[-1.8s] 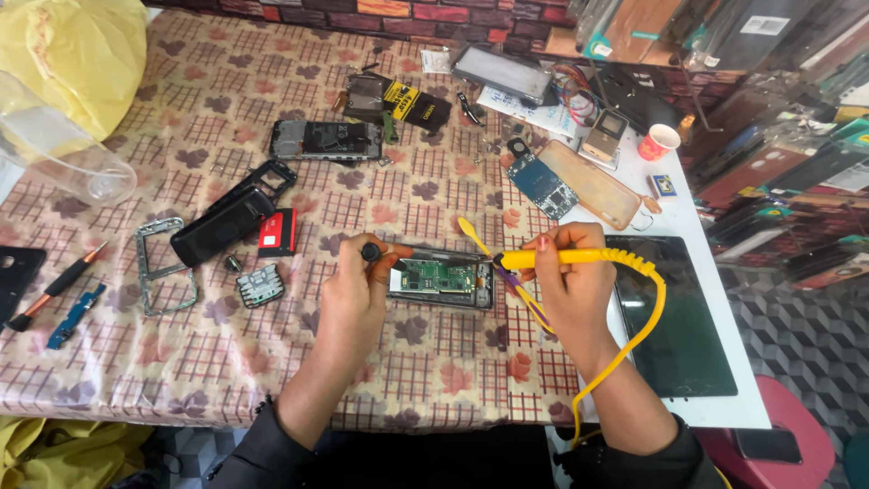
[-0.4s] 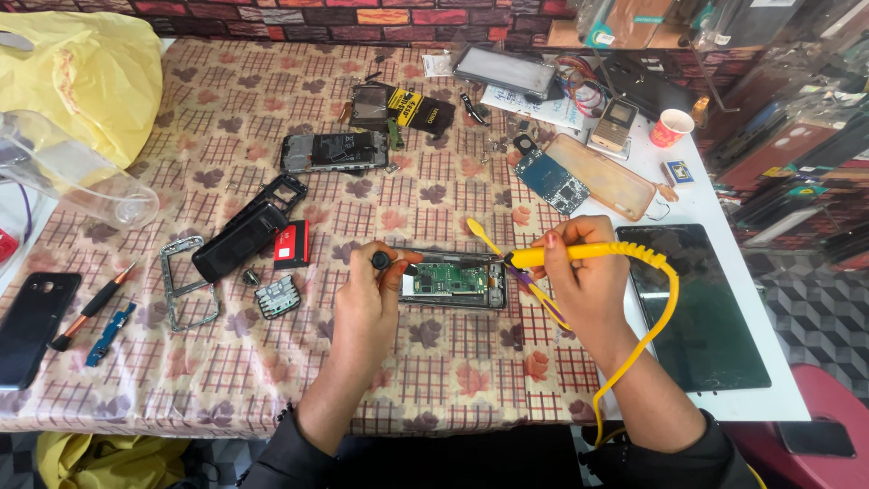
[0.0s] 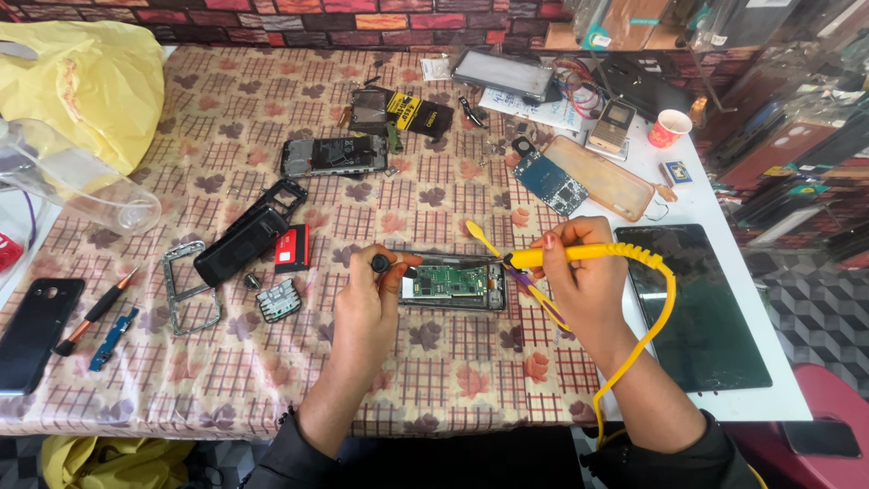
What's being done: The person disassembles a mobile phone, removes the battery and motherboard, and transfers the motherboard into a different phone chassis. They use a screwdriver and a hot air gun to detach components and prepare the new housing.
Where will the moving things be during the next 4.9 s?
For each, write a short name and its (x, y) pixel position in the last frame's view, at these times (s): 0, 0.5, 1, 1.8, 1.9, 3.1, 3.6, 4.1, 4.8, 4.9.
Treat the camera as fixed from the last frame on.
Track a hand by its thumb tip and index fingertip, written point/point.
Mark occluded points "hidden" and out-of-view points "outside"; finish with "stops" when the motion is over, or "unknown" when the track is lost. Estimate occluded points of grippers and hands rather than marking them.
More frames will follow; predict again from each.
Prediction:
yellow soldering iron: (536, 257) (539, 256) (536, 257) (537, 257) (534, 258) (551, 254) stops
right hand: (547, 239)/(559, 243) (548, 236)/(561, 240) (549, 239)/(560, 241) (552, 236)/(564, 240) (547, 238)/(559, 242) (567, 233)/(577, 235) (571, 224)/(579, 228) stops

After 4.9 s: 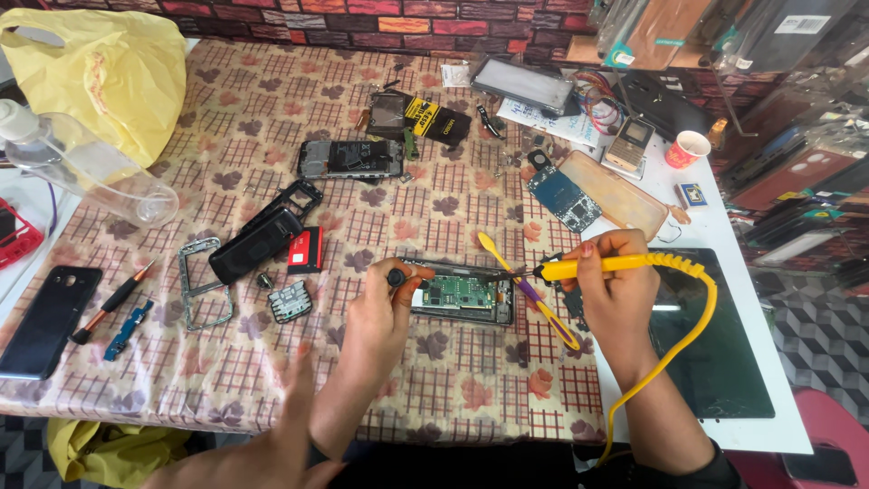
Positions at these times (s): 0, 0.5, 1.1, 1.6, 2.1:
yellow soldering iron: (569, 269) (562, 269) (555, 275) (534, 276) (533, 276)
right hand: (585, 245)/(595, 251) (580, 250)/(587, 252) (572, 256)/(581, 259) (549, 265)/(558, 264) (546, 265)/(557, 264)

